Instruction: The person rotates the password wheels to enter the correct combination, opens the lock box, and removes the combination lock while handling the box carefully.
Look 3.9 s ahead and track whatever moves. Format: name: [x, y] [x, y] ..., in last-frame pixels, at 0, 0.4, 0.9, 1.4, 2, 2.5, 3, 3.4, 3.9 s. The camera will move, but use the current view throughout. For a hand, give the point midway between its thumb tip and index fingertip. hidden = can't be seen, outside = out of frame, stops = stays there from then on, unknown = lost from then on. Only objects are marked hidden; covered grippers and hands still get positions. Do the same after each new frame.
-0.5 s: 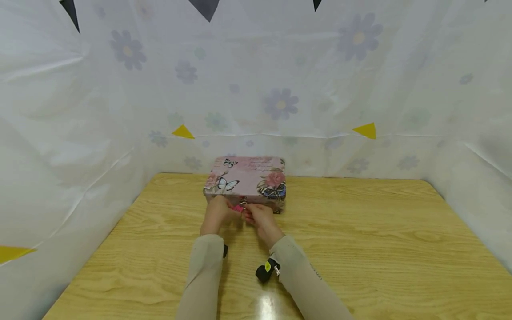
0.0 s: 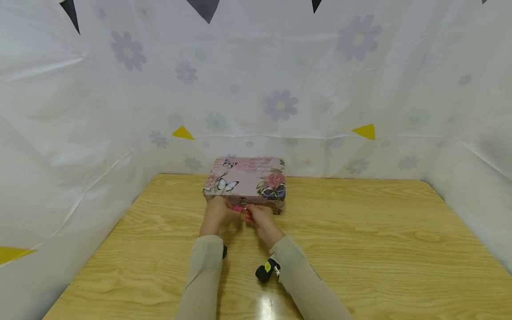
left hand: [236, 216] [236, 216] [237, 215] [238, 215] [238, 209] [242, 209] stops
right hand: [248, 207] [247, 208] [248, 208] [250, 208] [250, 202] [253, 200] stops

